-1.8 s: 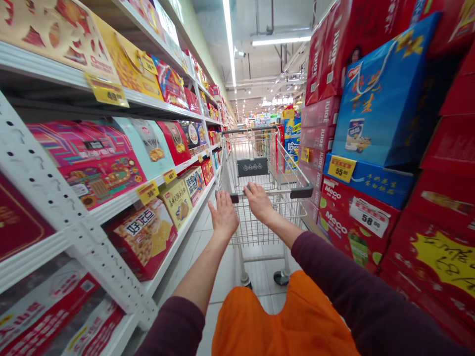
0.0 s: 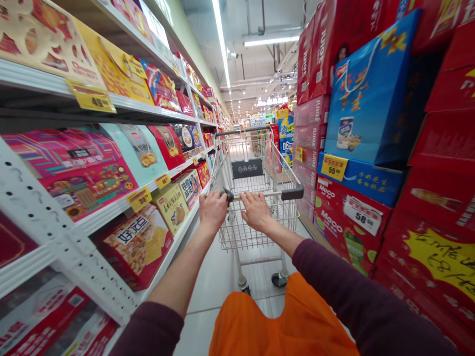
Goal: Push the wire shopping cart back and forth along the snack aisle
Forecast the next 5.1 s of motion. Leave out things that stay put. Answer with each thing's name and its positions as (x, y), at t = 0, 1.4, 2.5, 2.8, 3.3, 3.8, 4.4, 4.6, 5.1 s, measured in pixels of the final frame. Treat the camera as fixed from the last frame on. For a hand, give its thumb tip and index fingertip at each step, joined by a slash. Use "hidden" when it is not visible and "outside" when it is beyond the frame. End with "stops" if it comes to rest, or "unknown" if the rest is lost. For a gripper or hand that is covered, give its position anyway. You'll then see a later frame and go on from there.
small dark gray cloth: (228, 196) (238, 193) (226, 192) (242, 187) (253, 186) (273, 184) (257, 186) (239, 182) (237, 187)
left hand: (226, 200)/(228, 198) (237, 202)/(240, 186) (230, 194)/(229, 189) (246, 196)/(245, 189) (256, 195)/(257, 187) (274, 193)/(276, 186) (259, 194)/(263, 188) (239, 190)/(243, 184) (238, 195)/(240, 188)
right hand: (242, 210)/(240, 194) (238, 210)/(234, 197) (277, 199)/(280, 182) (277, 203)/(279, 186) (275, 202)/(275, 186) (279, 199)/(280, 184) (279, 199)/(279, 185) (280, 198)/(280, 184) (283, 198)/(283, 184)

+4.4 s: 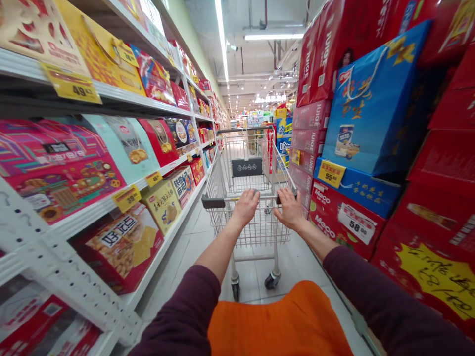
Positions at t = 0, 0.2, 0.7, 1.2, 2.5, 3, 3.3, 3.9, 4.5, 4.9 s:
small dark gray cloth: (254, 192) (235, 188) (233, 193) (239, 191) hidden hidden (267, 193) (248, 194) (264, 194) (291, 188)
left hand: (256, 201)/(260, 194) (235, 196)/(239, 190) (234, 201)/(236, 193) (240, 200)/(242, 192) (230, 200)/(231, 193) (242, 199)/(245, 191) (257, 197)/(259, 188) (246, 212)/(241, 191) (229, 210)/(223, 192) (229, 211)/(223, 192)
right hand: (276, 207)/(276, 191) (277, 206)/(278, 191) (280, 205)/(280, 190) (271, 205)/(272, 190) (266, 208)/(265, 194) (267, 207)/(266, 194) (266, 206)/(266, 189) (251, 198)/(247, 191) (268, 199)/(266, 188) (289, 191)/(288, 183)

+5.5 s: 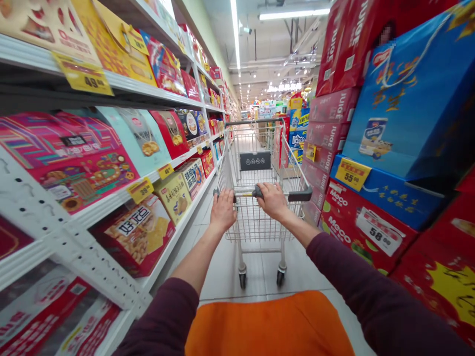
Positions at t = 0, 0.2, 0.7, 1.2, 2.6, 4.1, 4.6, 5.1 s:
small dark gray cloth: (258, 191) (241, 192) (263, 193) (229, 196) (292, 190) (271, 193) (244, 194) (230, 192)
left hand: (233, 211)/(232, 192) (231, 211)/(231, 193) (224, 212)/(227, 193) (217, 208)/(218, 191) (238, 209)/(241, 192) (229, 211)/(225, 192) (225, 211)/(225, 193) (224, 213)/(223, 193)
right hand: (257, 198)/(255, 187) (246, 200)/(244, 189) (263, 198)/(260, 188) (234, 201)/(230, 193) (294, 195)/(288, 188) (272, 197)/(268, 186) (248, 197)/(243, 187) (231, 196)/(225, 187)

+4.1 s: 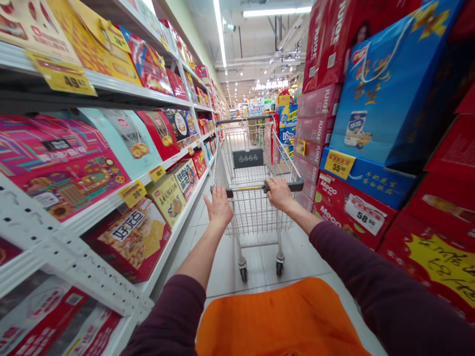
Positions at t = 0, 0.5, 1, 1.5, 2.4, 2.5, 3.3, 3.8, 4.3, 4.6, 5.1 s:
small dark gray cloth: (266, 186) (241, 189) (227, 188) (243, 190) (275, 182) (272, 183) (279, 181) (281, 182) (271, 180) (250, 183) (244, 183)
left hand: (227, 206)/(222, 188) (224, 207)/(223, 189) (222, 209)/(221, 190) (219, 205)/(220, 189) (251, 205)/(251, 186) (253, 205)/(252, 186) (252, 206)/(249, 186) (243, 205)/(239, 187) (239, 207)/(235, 187) (238, 206)/(235, 187) (232, 209)/(227, 189)
right hand: (268, 190)/(264, 180) (246, 191)/(239, 182) (228, 191)/(222, 183) (246, 194)/(241, 188) (278, 189)/(273, 178) (272, 192)/(270, 179) (280, 186)/(275, 177) (280, 186)/(278, 177) (269, 188)/(264, 178) (255, 194)/(246, 185) (246, 194)/(239, 186)

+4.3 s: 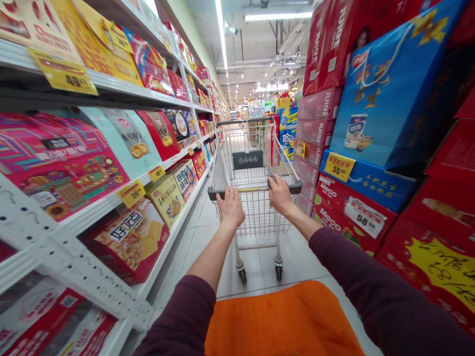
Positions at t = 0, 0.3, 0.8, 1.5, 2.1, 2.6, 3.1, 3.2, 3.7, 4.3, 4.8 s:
small dark gray cloth: (271, 182) (250, 184) (244, 185) (232, 185) (218, 185) (212, 188) (221, 186) (212, 189) (213, 190) (226, 188) (238, 186)
left hand: (239, 208)/(235, 189) (238, 208)/(235, 189) (231, 210)/(227, 190) (232, 210)/(227, 189) (219, 188)/(214, 175) (220, 195)/(222, 185) (218, 195)/(222, 185) (222, 195)/(225, 185) (228, 194)/(231, 185) (235, 194)/(237, 185) (238, 194)/(241, 185)
right hand: (269, 190)/(264, 179) (255, 196)/(246, 187) (246, 195)/(239, 187) (238, 196)/(229, 189) (221, 201)/(216, 184) (246, 198)/(247, 185) (258, 197)/(259, 183) (259, 198)/(260, 184) (257, 202)/(258, 185) (257, 205)/(256, 187) (265, 202)/(265, 184)

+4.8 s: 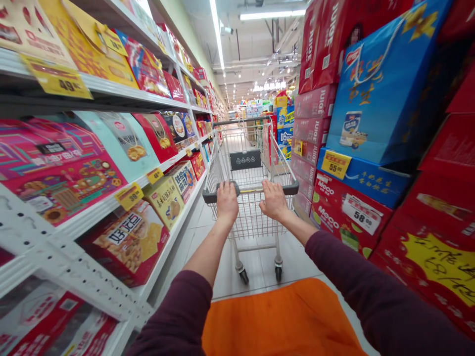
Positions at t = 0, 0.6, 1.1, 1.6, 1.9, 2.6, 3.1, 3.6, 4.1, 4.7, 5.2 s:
wire shopping cart: (247, 177) (247, 176) (248, 176) (246, 176) (246, 176) (245, 177) (244, 177) (243, 175) (233, 177) (221, 183) (215, 189)
small dark gray cloth: (235, 186) (243, 188) (254, 187) (262, 190) (252, 191) (264, 189) (269, 188) (273, 187) (250, 190) (224, 192) (214, 214)
left hand: (234, 195)/(238, 185) (241, 194)/(244, 185) (251, 195)/(256, 185) (260, 197)/(260, 179) (252, 205)/(249, 183) (242, 209)/(243, 190) (242, 207)/(241, 189) (251, 203)/(249, 187) (244, 207)/(242, 198) (227, 221)/(221, 198) (209, 206)/(222, 203)
right hand: (262, 202)/(261, 183) (270, 200)/(269, 182) (270, 202)/(265, 183) (263, 201)/(261, 181) (258, 193)/(254, 188) (269, 194)/(264, 191) (274, 193)/(265, 189) (274, 193)/(267, 190) (253, 196)/(246, 191) (225, 191)/(222, 192) (217, 204)/(207, 198)

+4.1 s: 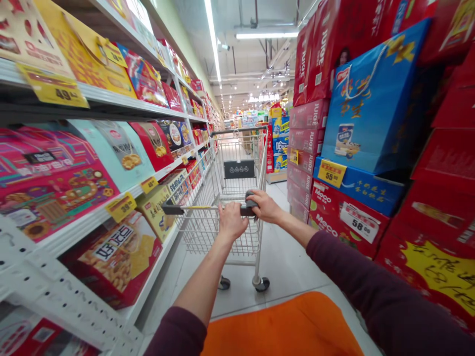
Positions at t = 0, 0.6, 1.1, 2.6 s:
wire shopping cart: (233, 186) (222, 192) (217, 199) (220, 198)
small dark gray cloth: (251, 199) (224, 201) (216, 225) (201, 224)
left hand: (245, 217)/(243, 207) (228, 232)/(221, 208) (210, 216)/(224, 214) (168, 228)/(178, 210)
right hand: (254, 205)/(247, 200) (226, 201)/(223, 202) (218, 214)/(208, 208) (203, 240)/(191, 238)

